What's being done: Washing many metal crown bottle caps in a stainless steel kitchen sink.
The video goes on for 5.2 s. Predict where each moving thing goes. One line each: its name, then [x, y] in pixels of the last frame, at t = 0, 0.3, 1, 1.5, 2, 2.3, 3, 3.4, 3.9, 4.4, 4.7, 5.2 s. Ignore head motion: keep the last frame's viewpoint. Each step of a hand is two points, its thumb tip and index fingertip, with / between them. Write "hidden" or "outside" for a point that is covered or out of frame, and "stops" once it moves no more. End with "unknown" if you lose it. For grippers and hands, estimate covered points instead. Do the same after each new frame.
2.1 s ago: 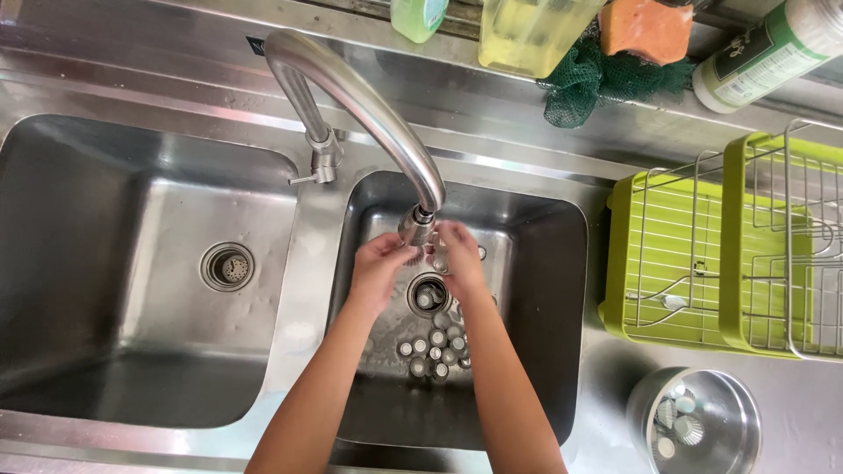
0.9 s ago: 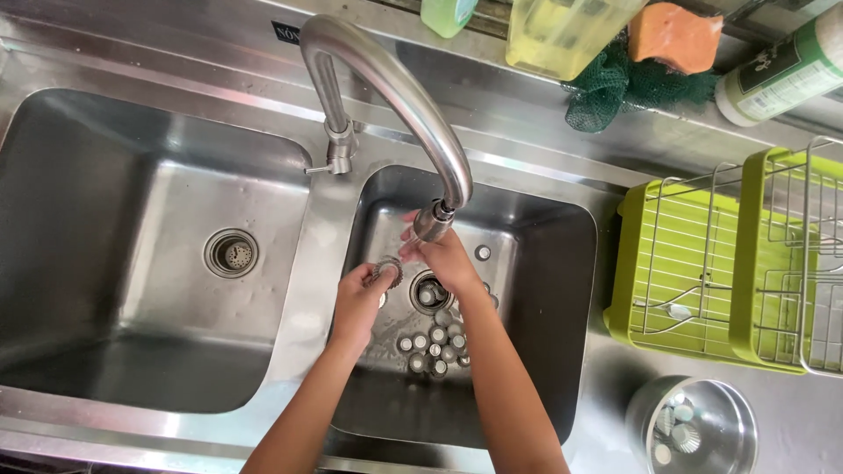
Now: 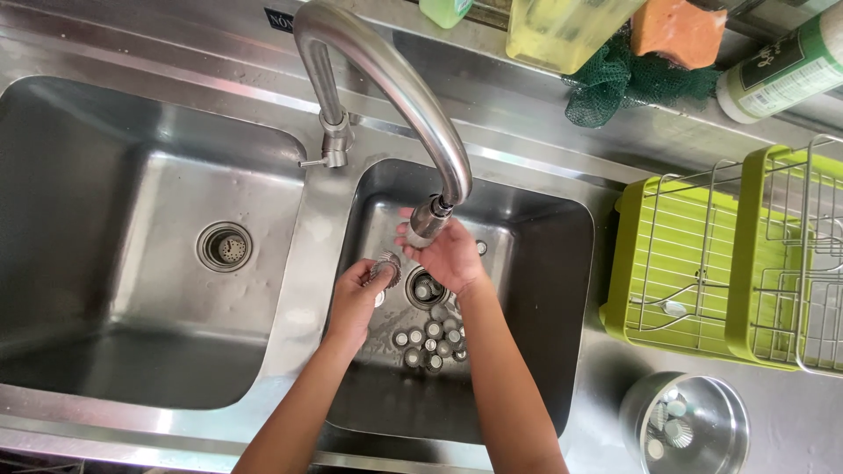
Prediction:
fluted metal cap: [386, 271] [386, 272] [416, 241] [388, 256] [392, 254] [399, 243] [398, 244] [398, 248] [407, 247] [400, 237] [412, 227] [419, 231]
bunch of fluted metal caps: [416, 238] [431, 238] [459, 238] [422, 243] [429, 248] [428, 246] [432, 243] [425, 247] [438, 239] [444, 239] [463, 233] [454, 230]
left hand: [389, 270]/[390, 272] [390, 268]/[391, 266] [430, 242]/[434, 233] [395, 255]/[399, 246] [405, 252]/[407, 252] [411, 241]/[412, 244] [406, 247]/[411, 237] [408, 252]/[411, 244] [415, 245]/[416, 243] [406, 239]/[413, 230] [415, 229]/[423, 225] [423, 206]/[433, 211]
right hand: [430, 219]/[407, 213] [409, 229]/[409, 212] [448, 242]/[451, 227] [415, 241]/[414, 236] [418, 252]/[420, 245] [435, 237]/[423, 228] [438, 238]/[428, 232] [429, 241]/[427, 237] [427, 245]/[419, 229] [443, 232]/[435, 229] [477, 226]/[464, 224] [470, 219]/[452, 218]

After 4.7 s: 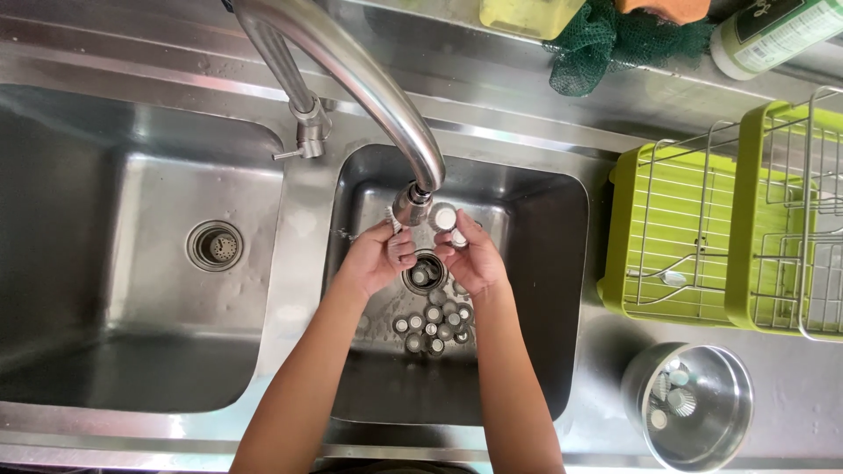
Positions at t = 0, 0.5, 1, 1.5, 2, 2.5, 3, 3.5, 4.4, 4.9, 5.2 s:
fluted metal cap: [394, 220] [400, 224] [410, 240] hidden hidden hidden hidden hidden hidden hidden hidden
bunch of fluted metal caps: [447, 222] [436, 220] [438, 227] [581, 319] [711, 402] hidden hidden hidden hidden hidden hidden
bunch of fluted metal caps: hidden hidden hidden hidden [470, 321] [470, 321] [447, 313] [457, 308] [437, 279] [433, 257] [437, 250]
fluted metal cap: hidden hidden hidden hidden hidden hidden hidden hidden [410, 243] [393, 231] [392, 237]
left hand: [397, 222]/[405, 216] [402, 198]/[413, 203] [408, 238]/[402, 241] [406, 297]/[404, 297] [708, 414]/[680, 386] [416, 321]/[415, 313] [398, 347]/[393, 344] [414, 319]/[413, 304] [438, 255]/[420, 243] [412, 238]/[405, 231] [397, 217]/[403, 222]
right hand: [461, 215]/[447, 214] [452, 208]/[433, 208] [454, 222]/[450, 227] [484, 321]/[493, 322] [707, 409]/[716, 412] [461, 326]/[458, 311] [446, 335]/[427, 320] [453, 306]/[440, 296] [444, 236]/[419, 247] [433, 244]/[434, 216] [429, 241]/[436, 237]

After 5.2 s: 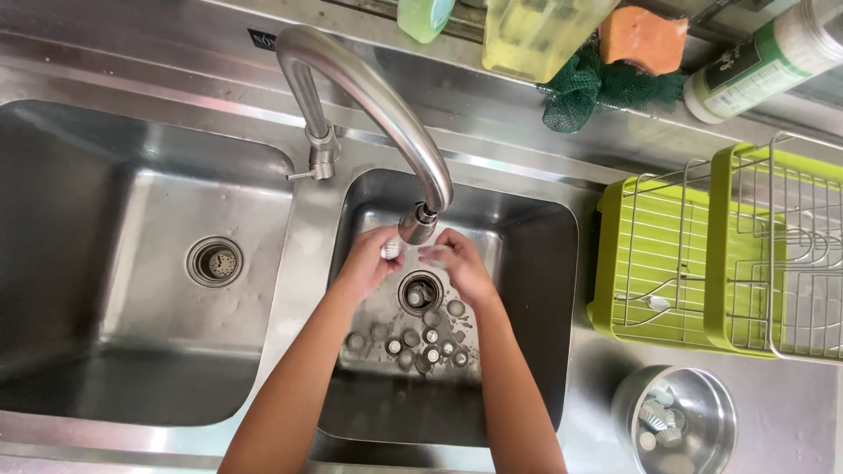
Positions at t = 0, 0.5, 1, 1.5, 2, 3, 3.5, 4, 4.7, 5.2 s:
bunch of fluted metal caps: [433, 260] [439, 248] [432, 269] [436, 286] [460, 333] [490, 370] [497, 392] [494, 348] [427, 245] [429, 241]
fluted metal cap: [390, 249] [406, 247] [408, 246] [417, 240] [422, 233] [425, 245] [551, 334] [700, 441] hidden hidden
left hand: [395, 231]/[400, 235] [408, 228]/[411, 237] [402, 229]/[405, 235] [409, 226]/[404, 217] [397, 250]/[409, 236] [411, 250]/[412, 243] [484, 318]/[485, 309] [599, 364]/[603, 364] [399, 245]/[403, 232] [408, 236]/[412, 225]
right hand: [425, 254]/[431, 251] [423, 249]/[424, 234] [423, 241]/[418, 247] [442, 270]/[436, 265] [457, 315]/[454, 313] [481, 349]/[477, 348] [485, 371]/[479, 368] [489, 346]/[482, 336] [424, 240]/[425, 223] [417, 242]/[416, 241]

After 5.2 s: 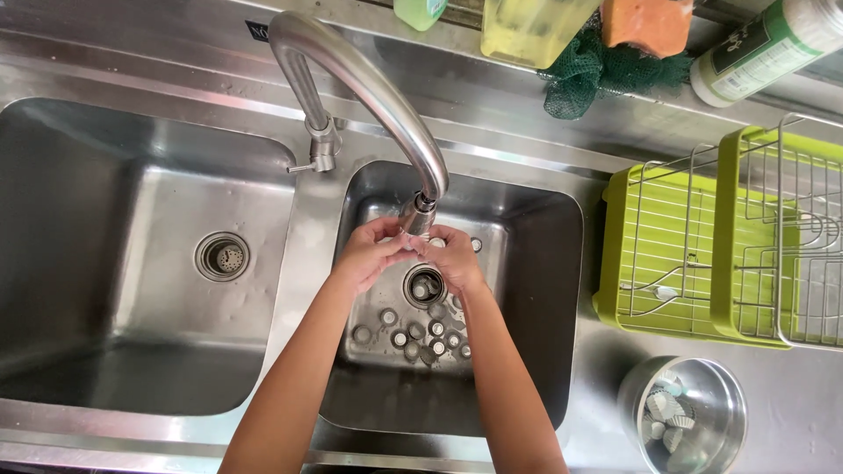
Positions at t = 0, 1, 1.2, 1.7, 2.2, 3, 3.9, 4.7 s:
bunch of fluted metal caps: [424, 241] [410, 245] [406, 242] [443, 246] [444, 254] hidden [453, 214] [503, 290]
few fluted metal caps: hidden [389, 225] [387, 231] [426, 234] [412, 237] hidden [416, 223] [443, 292]
left hand: [405, 236]/[409, 225] [384, 216]/[381, 218] [379, 216]/[378, 220] [421, 234]/[419, 219] [400, 247]/[409, 240] [410, 243]/[411, 241] [418, 230]/[424, 210] [442, 298]/[440, 285]
right hand: [414, 242]/[414, 241] [411, 251]/[408, 242] [408, 242]/[408, 225] [452, 230]/[438, 227] [460, 240]/[439, 234] [414, 225]/[414, 227] [436, 225]/[429, 197] [507, 301]/[497, 286]

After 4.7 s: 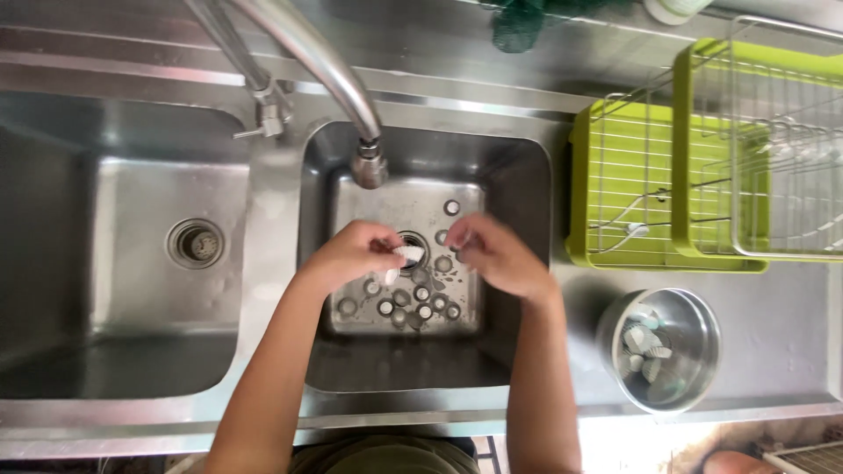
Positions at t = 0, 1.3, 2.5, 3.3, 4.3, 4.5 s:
bunch of fluted metal caps: [421, 292] [411, 290] [387, 226] [397, 213] [424, 253] [439, 294]
left hand: [402, 265]/[401, 253] [342, 326]/[340, 319] [375, 220]/[366, 201] [353, 205]/[360, 205] [369, 224]/[366, 217] [366, 219]/[364, 208]
right hand: [462, 257]/[450, 244] [403, 320]/[388, 290] [378, 210]/[373, 210] [399, 199]/[396, 202] [421, 240]/[415, 243] [436, 277]/[431, 280]

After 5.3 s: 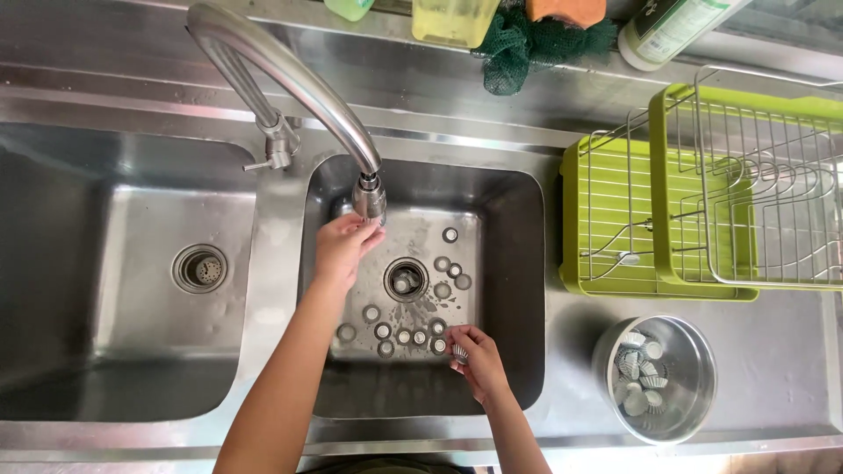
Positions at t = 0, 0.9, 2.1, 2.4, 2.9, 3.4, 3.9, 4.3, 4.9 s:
bunch of fluted metal caps: [458, 352] hidden [389, 234] [382, 231] [393, 241] [393, 228] [395, 230] [400, 233] [374, 228]
fluted metal cap: [373, 224] [556, 334] hidden hidden hidden hidden hidden hidden hidden
few fluted metal caps: hidden hidden [360, 221] [353, 208] [356, 218] [360, 221] [356, 220] [376, 229] [345, 207]
left hand: [376, 220]/[376, 223] [532, 345]/[540, 347] [373, 232]/[361, 195] [386, 244]/[376, 214] [379, 240]/[364, 212] [386, 237]/[375, 208] [370, 225]/[367, 224] [365, 218]/[368, 216] [349, 213]/[346, 210]
right hand: [455, 330]/[449, 336] [489, 346]/[484, 345] [385, 228]/[386, 223] [385, 230]/[385, 219] [386, 225]/[383, 225] [390, 223]/[395, 230] [406, 220]/[405, 219] [407, 232]/[408, 224] [374, 217]/[370, 214]

